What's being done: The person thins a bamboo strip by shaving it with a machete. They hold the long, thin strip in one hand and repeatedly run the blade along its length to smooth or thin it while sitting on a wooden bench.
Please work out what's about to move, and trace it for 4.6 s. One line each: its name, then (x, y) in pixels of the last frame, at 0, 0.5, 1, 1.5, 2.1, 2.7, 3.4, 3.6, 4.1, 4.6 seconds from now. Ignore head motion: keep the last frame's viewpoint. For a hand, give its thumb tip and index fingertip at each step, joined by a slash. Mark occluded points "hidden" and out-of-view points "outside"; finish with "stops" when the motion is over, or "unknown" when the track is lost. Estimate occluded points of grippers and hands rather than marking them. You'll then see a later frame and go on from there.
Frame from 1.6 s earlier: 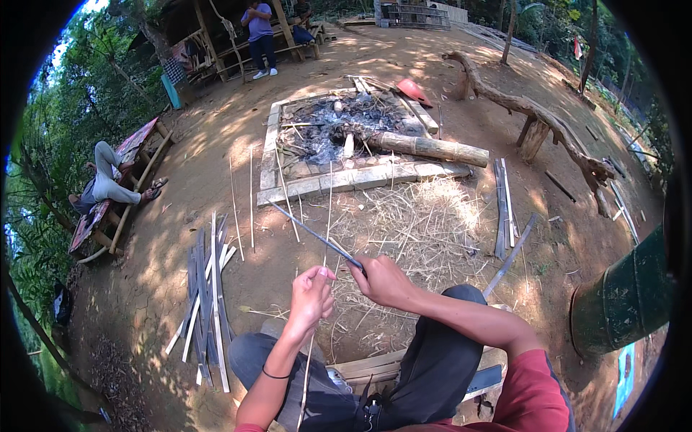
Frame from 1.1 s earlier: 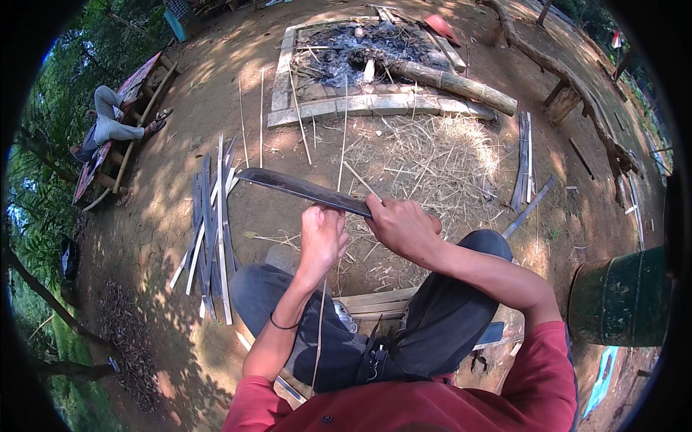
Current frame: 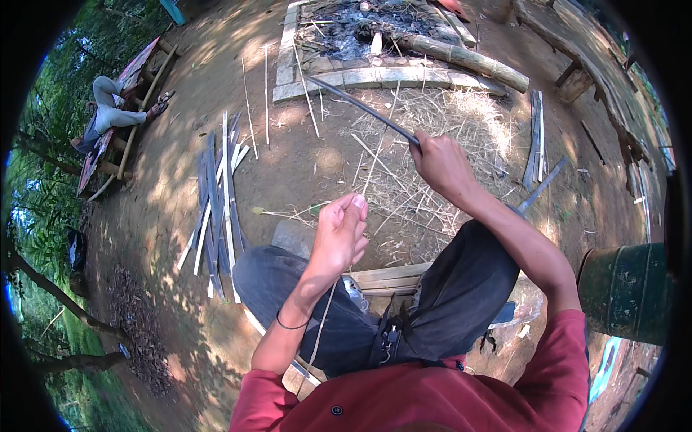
machete with reddish wooden handle: (389, 123) (430, 84) (441, 97) (445, 109) (429, 137) (425, 146) (448, 121) (443, 124) (430, 128) (425, 130)
long thin bamboo strip: (358, 211) (365, 210) (374, 216) (387, 213) (383, 202) (319, 220) (251, 236) (240, 192) (207, 171) (217, 170)
left hand: (362, 196)/(362, 220) (369, 202)/(368, 225) (379, 212)/(385, 231) (392, 202)/(400, 223) (382, 190)/(397, 209) (341, 135)/(350, 148) (330, 137)/(332, 141) (314, 142)/(313, 143) (280, 155)/(279, 155) (283, 153)/(283, 153)
right hand: (411, 145)/(420, 148) (442, 101)/(448, 112) (430, 92)/(412, 105) (430, 110)/(415, 123) (413, 138)/(396, 154) (411, 157)/(400, 167) (449, 129)/(436, 135) (443, 131)/(434, 137) (430, 137)/(424, 143) (423, 140)/(416, 148)

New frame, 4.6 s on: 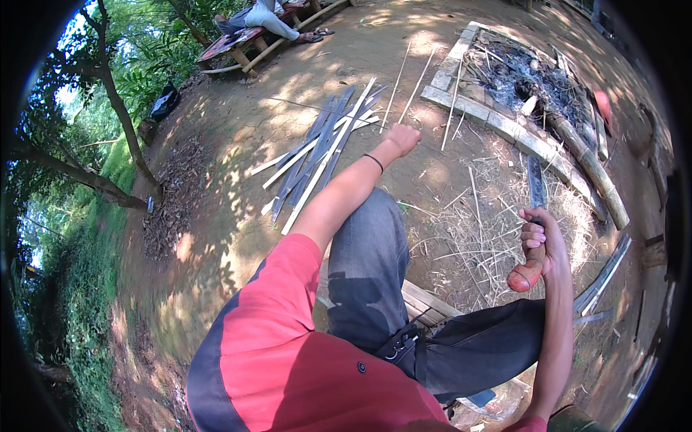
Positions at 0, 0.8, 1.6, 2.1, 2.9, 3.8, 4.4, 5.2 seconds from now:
machete with reddish wooden handle: (537, 201) (545, 199) (571, 172) (587, 204) (470, 214) (551, 184) (465, 220) (587, 200)
long thin bamboo strip: (351, 119) (450, 162) (439, 177) (484, 239) (464, 225) (456, 219) (459, 226) (445, 216)
left hand: (413, 143)/(413, 143) (484, 167)/(477, 172) (446, 179)/(442, 197) (493, 239)/(501, 250) (472, 220)/(472, 231) (459, 222)/(464, 221) (464, 222)/(458, 240) (448, 219)/(454, 217)
right hand: (531, 208)/(523, 210) (526, 196)/(516, 199) (565, 188)/(560, 184) (580, 197)/(564, 190) (495, 244)/(500, 244) (543, 214)/(540, 228) (494, 242)/(499, 250) (581, 215)/(578, 230)

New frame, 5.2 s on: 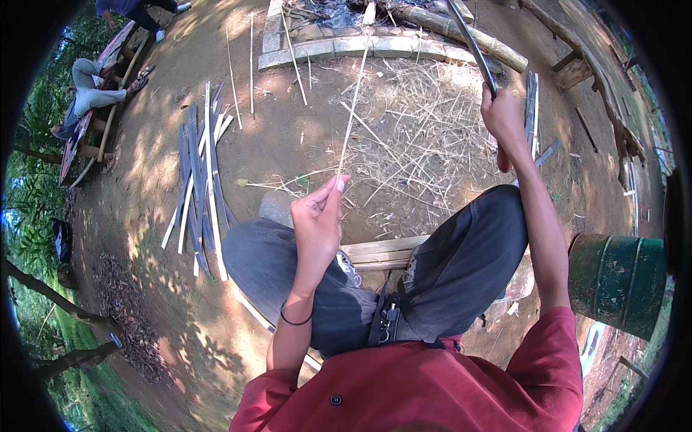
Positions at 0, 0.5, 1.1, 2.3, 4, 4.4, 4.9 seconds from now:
machete with reddish wooden handle: (483, 67) (358, 166) (415, 93) (417, 97) (352, 167) (440, 81) (347, 179)
long thin bamboo strip: (338, 181) (347, 184) (356, 204) (380, 183) (354, 203) (352, 200) (351, 206)
left hand: (343, 184)/(349, 175) (349, 180)/(362, 182) (353, 204)/(366, 218) (390, 142)/(410, 161) (360, 174)/(370, 194) (357, 178)/(365, 200) (355, 182)/(364, 201)
right hand: (485, 85)/(490, 101) (398, 182)/(408, 176) (434, 117)/(444, 129) (401, 108)/(399, 123) (391, 184)/(403, 177) (449, 107)/(451, 122) (393, 196)/(401, 189)

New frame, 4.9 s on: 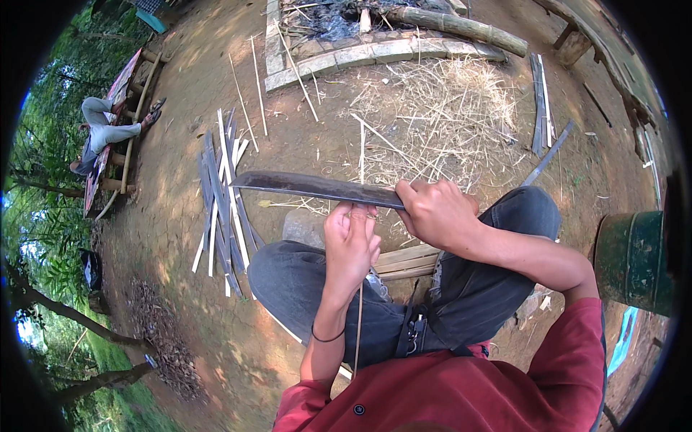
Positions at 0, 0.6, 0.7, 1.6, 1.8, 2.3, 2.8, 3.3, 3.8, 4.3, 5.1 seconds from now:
machete with reddish wooden handle: (357, 193) (454, 87) (437, 103) (436, 117) (450, 107) (452, 112) (450, 113) (473, 99) (474, 106) (439, 129) (377, 190)
long thin bamboo strip: (361, 221) (370, 223) (372, 223) (393, 222) (396, 223) (397, 223) (393, 228) (408, 226) (414, 230) (376, 208) (373, 212)
left hand: (362, 197)/(373, 215) (372, 202)/(382, 222) (372, 200)/(384, 220) (393, 210)/(409, 229) (393, 218)/(409, 239) (387, 220)/(401, 241) (386, 223)/(403, 240) (395, 227)/(412, 252) (403, 226)/(424, 249) (378, 194)/(396, 189) (380, 193)/(390, 186)
right hand: (404, 206)/(411, 197) (445, 104)/(454, 127) (419, 121)/(433, 146) (411, 129)/(412, 146) (422, 120)/(424, 131) (420, 135)/(423, 135) (415, 134)/(421, 131) (441, 109)/(441, 114) (445, 120)/(440, 122) (430, 143)/(421, 158) (422, 194)/(427, 190)

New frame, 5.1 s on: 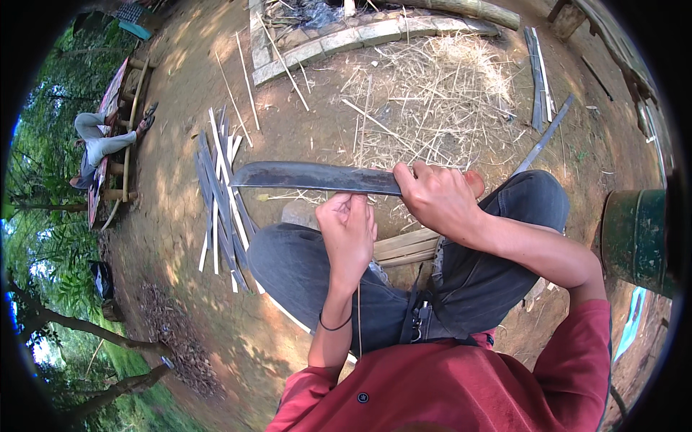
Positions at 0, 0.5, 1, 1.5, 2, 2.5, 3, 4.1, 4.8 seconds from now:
machete with reddish wooden handle: (362, 180) (444, 62) (426, 108) (445, 107) (473, 82) (496, 120) (490, 126) (344, 165) (345, 201)
long thin bamboo strip: (358, 205) (363, 206) (378, 197) (395, 205) (406, 196) (418, 203) (425, 216) (323, 209) (325, 208)
left hand: (364, 185)/(375, 176) (370, 196)/(388, 194) (384, 198)/(395, 187) (393, 216)/(419, 212) (382, 275)/(406, 272) (380, 299)/(399, 307) (392, 316)/(413, 313) (329, 211)/(348, 212) (330, 209)/(337, 230)
right hand: (411, 181)/(415, 178) (440, 81)/(446, 99) (404, 133)/(409, 139) (413, 130)/(422, 133) (436, 94)/(437, 98) (468, 62)/(477, 67) (474, 57)/(466, 55) (394, 185)/(383, 169) (395, 197)/(384, 177)

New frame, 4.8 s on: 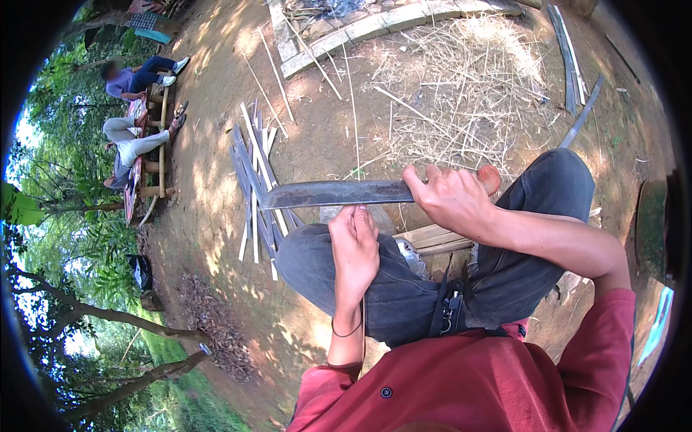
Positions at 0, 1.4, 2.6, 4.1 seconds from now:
machete with reddish wooden handle: (378, 192) (381, 201) (438, 55) (434, 93)
long thin bamboo strip: (359, 200) (372, 209) (385, 222) (423, 182)
left hand: (363, 200)/(371, 222) (374, 212)/(384, 229) (385, 263)/(404, 267) (420, 202)/(450, 214)
right hand: (428, 187)/(417, 167) (423, 198)/(414, 183) (423, 67)/(430, 81) (417, 136)/(419, 138)

